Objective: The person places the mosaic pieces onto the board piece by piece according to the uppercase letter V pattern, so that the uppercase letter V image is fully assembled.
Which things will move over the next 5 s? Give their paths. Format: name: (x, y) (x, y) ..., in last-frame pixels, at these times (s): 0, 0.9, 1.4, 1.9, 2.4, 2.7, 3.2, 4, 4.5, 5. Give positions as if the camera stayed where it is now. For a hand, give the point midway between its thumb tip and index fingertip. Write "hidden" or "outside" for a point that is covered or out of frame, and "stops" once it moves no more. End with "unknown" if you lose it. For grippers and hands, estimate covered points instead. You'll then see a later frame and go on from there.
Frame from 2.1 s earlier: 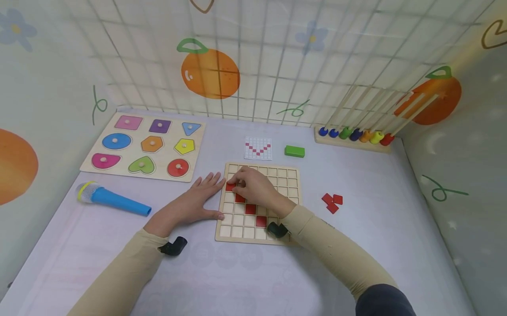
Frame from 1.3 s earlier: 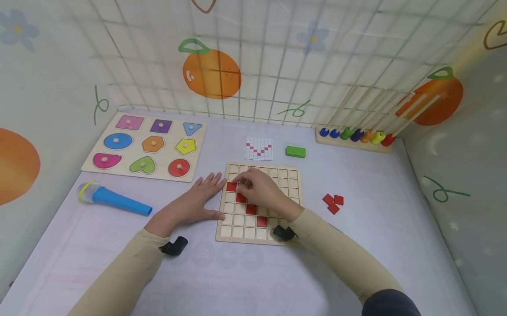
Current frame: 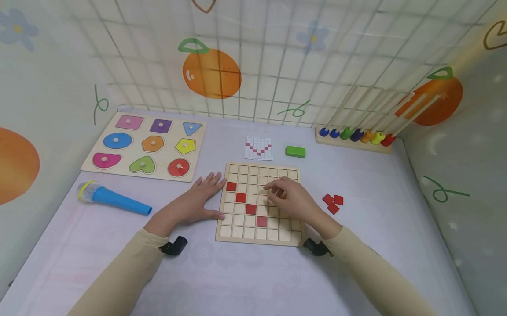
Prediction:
red square mosaic tile: (328, 199) (328, 199) (328, 199) (326, 199) (326, 199) (326, 199) (324, 197) (310, 201) (299, 206) (283, 211)
right hand: (264, 193) (305, 193) (322, 196) (324, 198) (322, 198) (322, 199) (322, 196) (310, 200) (298, 204) (282, 209)

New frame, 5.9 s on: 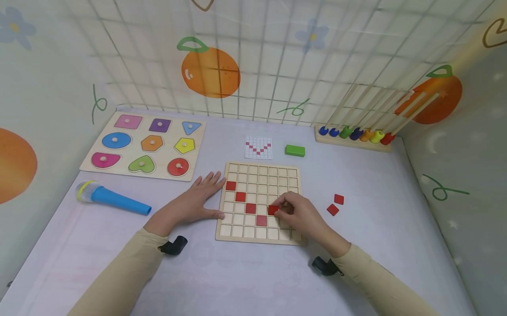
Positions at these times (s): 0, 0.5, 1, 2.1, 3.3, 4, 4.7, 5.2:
red square mosaic tile: (333, 210) (333, 210) (333, 210) hidden (332, 209) (332, 209) (328, 205) (317, 204)
right hand: (272, 211) (270, 211) (270, 211) (298, 204) (330, 209) (330, 210) (327, 204) (317, 201)

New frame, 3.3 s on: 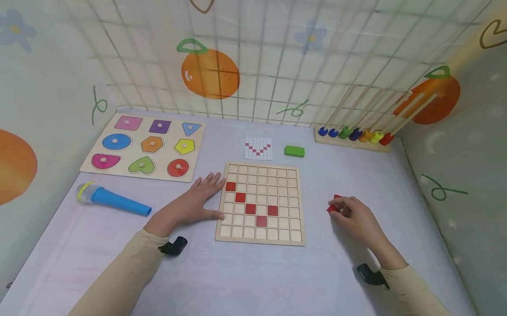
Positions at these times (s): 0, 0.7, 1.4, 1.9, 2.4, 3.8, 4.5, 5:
red square mosaic tile: (332, 209) (331, 209) (328, 206) (317, 204) (306, 202) (283, 200) stops
right hand: (329, 209) (330, 210) (327, 204) (316, 202) (306, 201) (282, 201) stops

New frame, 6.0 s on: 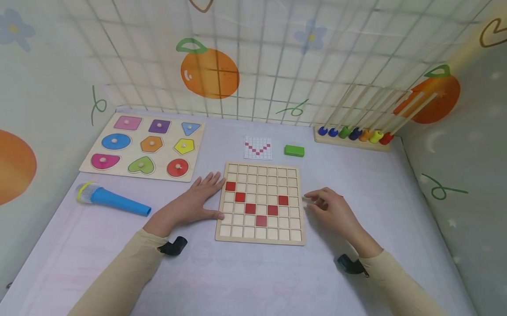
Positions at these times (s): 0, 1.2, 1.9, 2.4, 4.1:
red square mosaic tile: hidden (337, 198) (338, 199) (334, 197) (297, 191)
right hand: (305, 202) (336, 198) (335, 199) (333, 196) (297, 189)

